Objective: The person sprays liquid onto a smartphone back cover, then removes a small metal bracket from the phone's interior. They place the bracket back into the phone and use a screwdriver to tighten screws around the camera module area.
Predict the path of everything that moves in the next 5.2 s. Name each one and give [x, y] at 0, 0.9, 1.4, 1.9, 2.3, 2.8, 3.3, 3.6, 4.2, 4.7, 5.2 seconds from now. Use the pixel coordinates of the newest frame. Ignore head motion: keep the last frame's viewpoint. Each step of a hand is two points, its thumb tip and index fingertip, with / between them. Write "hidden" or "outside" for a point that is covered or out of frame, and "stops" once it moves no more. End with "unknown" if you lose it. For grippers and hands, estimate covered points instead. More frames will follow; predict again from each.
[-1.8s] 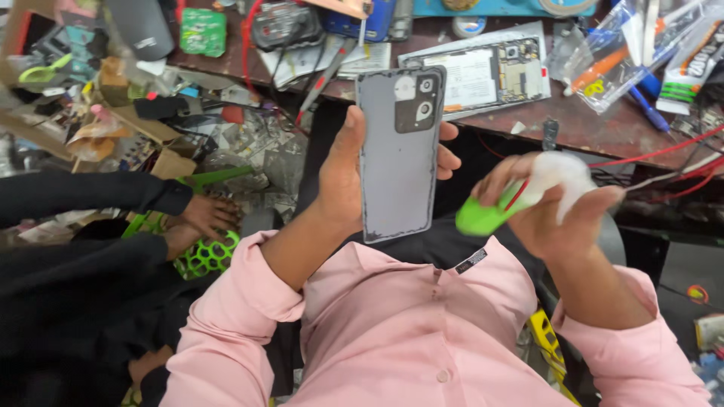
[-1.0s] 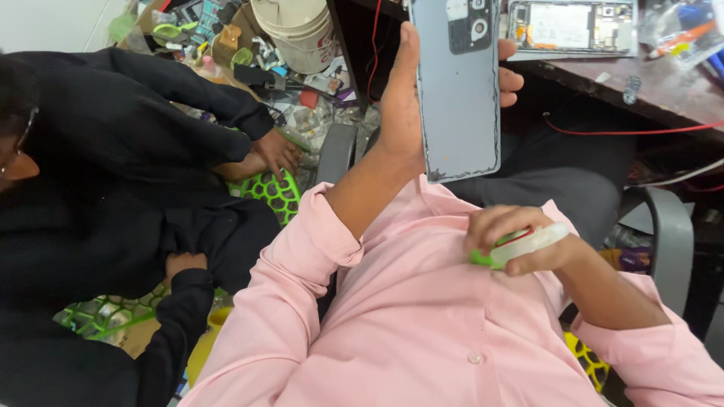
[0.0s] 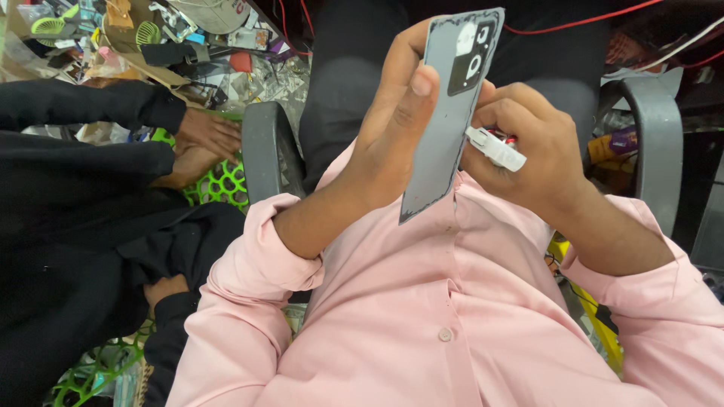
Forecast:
grey smartphone back cover: [450, 113] [393, 86] [423, 70] [442, 80] [441, 74] [481, 116] [489, 115] [493, 116] [481, 116] [467, 126] [379, 126]
green spray bottle with white nozzle: [501, 150] [503, 156] [561, 114] [570, 111] [570, 107] [573, 106] [556, 113] [544, 134] [527, 146] [511, 169] [510, 189]
left hand: [415, 81]/[450, 43] [301, 61]/[411, 43] [388, 139]/[379, 6] [410, 173]/outside [426, 160]/[375, 5] [482, 196]/[427, 114] [496, 193]/[442, 169] [490, 190]/[453, 192] [490, 167]/[461, 218] [456, 173]/[464, 235] [439, 141]/[443, 241]
right hand: [460, 142]/[478, 125] [470, 140]/[481, 134] [528, 106]/[537, 94] [529, 108]/[544, 90] [528, 98]/[542, 86] [521, 92]/[547, 92] [506, 106]/[528, 99] [495, 119]/[517, 116] [481, 139]/[503, 125] [479, 160]/[492, 148] [473, 189]/[478, 172]

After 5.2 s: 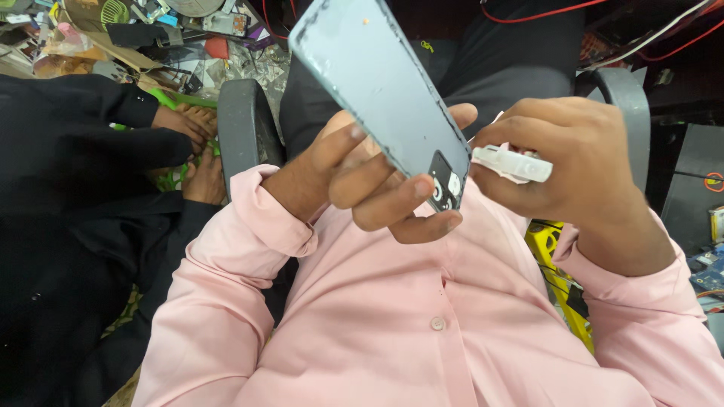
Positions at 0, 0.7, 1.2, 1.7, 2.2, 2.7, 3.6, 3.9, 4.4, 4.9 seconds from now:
grey smartphone back cover: [385, 90] [369, 112] [373, 105] [389, 92] [427, 36] [359, 44] [366, 141] [368, 140] [360, 139] [354, 123]
green spray bottle with white nozzle: [514, 166] [511, 187] [510, 171] [537, 128] [570, 91] [541, 108] [459, 154] [464, 155] [465, 151] [474, 137]
left hand: [444, 113]/[451, 212] [404, 121]/[432, 203] [410, 115]/[434, 201] [424, 130]/[445, 185] [331, 19]/outside [219, 23]/[389, 7] [329, 283]/[334, 92] [324, 290]/[336, 87] [307, 300]/[319, 71] [321, 255]/[320, 43]
right hand: [475, 167]/[483, 148] [474, 189]/[478, 172] [475, 176]/[481, 159] [485, 148]/[500, 118] [516, 93]/[550, 69] [534, 93]/[515, 84] [440, 167]/[451, 85] [442, 169]/[455, 86] [438, 165]/[448, 89] [445, 148]/[465, 81]

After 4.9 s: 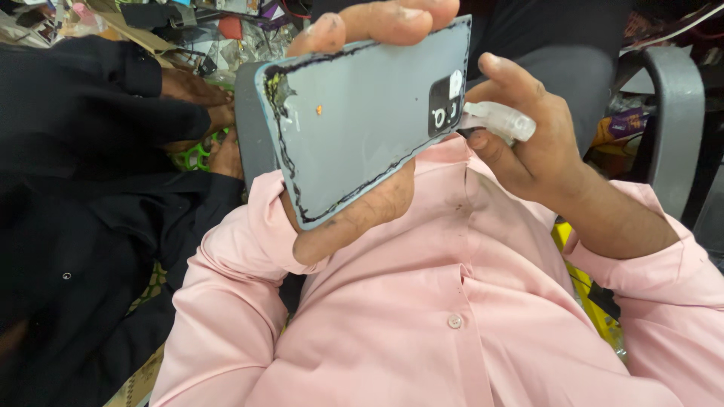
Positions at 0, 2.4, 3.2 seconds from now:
grey smartphone back cover: [368, 119] outside outside
green spray bottle with white nozzle: [498, 124] outside outside
left hand: [332, 260]/[329, 27] outside [440, 20]/outside
right hand: [466, 136]/[490, 62] outside [575, 28]/outside

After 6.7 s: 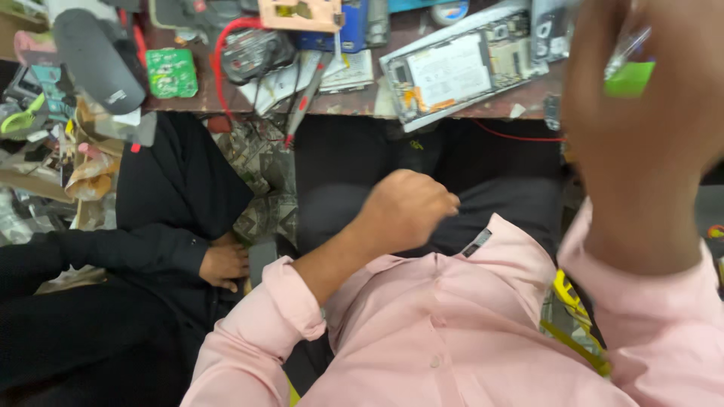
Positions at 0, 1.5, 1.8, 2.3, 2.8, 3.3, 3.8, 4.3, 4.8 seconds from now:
small black and silver metal bracket: hidden [520, 142] [517, 159] [515, 209] [517, 214] [512, 197] [501, 180] [451, 133] [463, 135]

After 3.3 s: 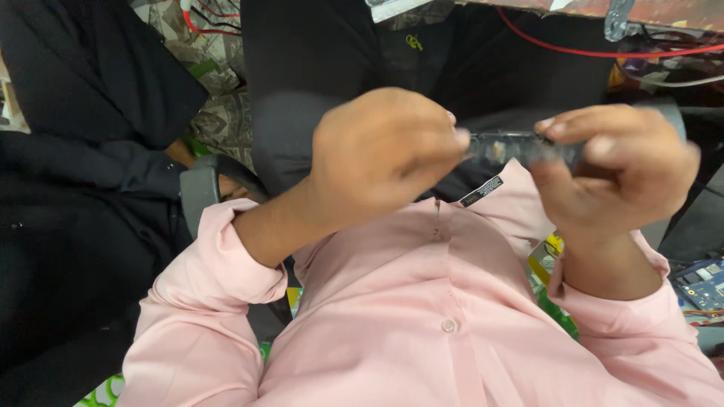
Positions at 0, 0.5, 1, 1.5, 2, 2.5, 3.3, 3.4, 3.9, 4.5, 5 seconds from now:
small black and silver metal bracket: [509, 147] [501, 115] [434, 37] [456, 42] [479, 116] [470, 131] [480, 140] [481, 141] [468, 137] [471, 145] [467, 154]
left hand: [452, 159]/[452, 135] [454, 118]/[456, 102] [365, 49]/[365, 48] [397, 63]/[398, 56] [441, 114]/[440, 99] [457, 122]/[453, 116] [443, 107]/[464, 105] [448, 116]/[466, 110] [442, 134]/[444, 113] [446, 134]/[449, 110] [445, 127]/[442, 125]
right hand: [535, 143]/[601, 141] [547, 124]/[586, 101] [654, 93]/[632, 88] [651, 87]/[625, 97] [512, 132]/[509, 96] [479, 138]/[479, 119] [508, 140]/[503, 112] [507, 142]/[503, 115] [477, 149]/[483, 126] [490, 152]/[487, 130] [492, 156]/[486, 136]

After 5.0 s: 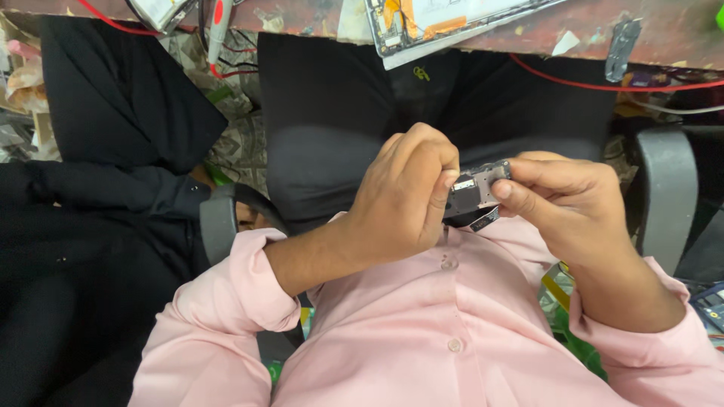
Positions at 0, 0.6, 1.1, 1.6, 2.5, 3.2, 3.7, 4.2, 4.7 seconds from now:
small black and silver metal bracket: [475, 189] [482, 187] [475, 186] [488, 190] [485, 202] [500, 186] [502, 183] [488, 188] [491, 198]
left hand: [453, 167]/[450, 164] [450, 148]/[448, 152] [461, 170]/[462, 173] [462, 179]/[466, 178] [458, 174]/[459, 173] [480, 178]/[468, 182] [472, 178]/[465, 173] [459, 169]/[450, 163] [453, 190]/[452, 175]
right hand: [500, 189]/[493, 169] [510, 182]/[505, 159] [498, 207]/[499, 159] [509, 192]/[500, 177] [508, 207]/[499, 196] [517, 191]/[521, 184] [521, 189]/[524, 178] [482, 206]/[497, 188] [497, 208]/[506, 189]

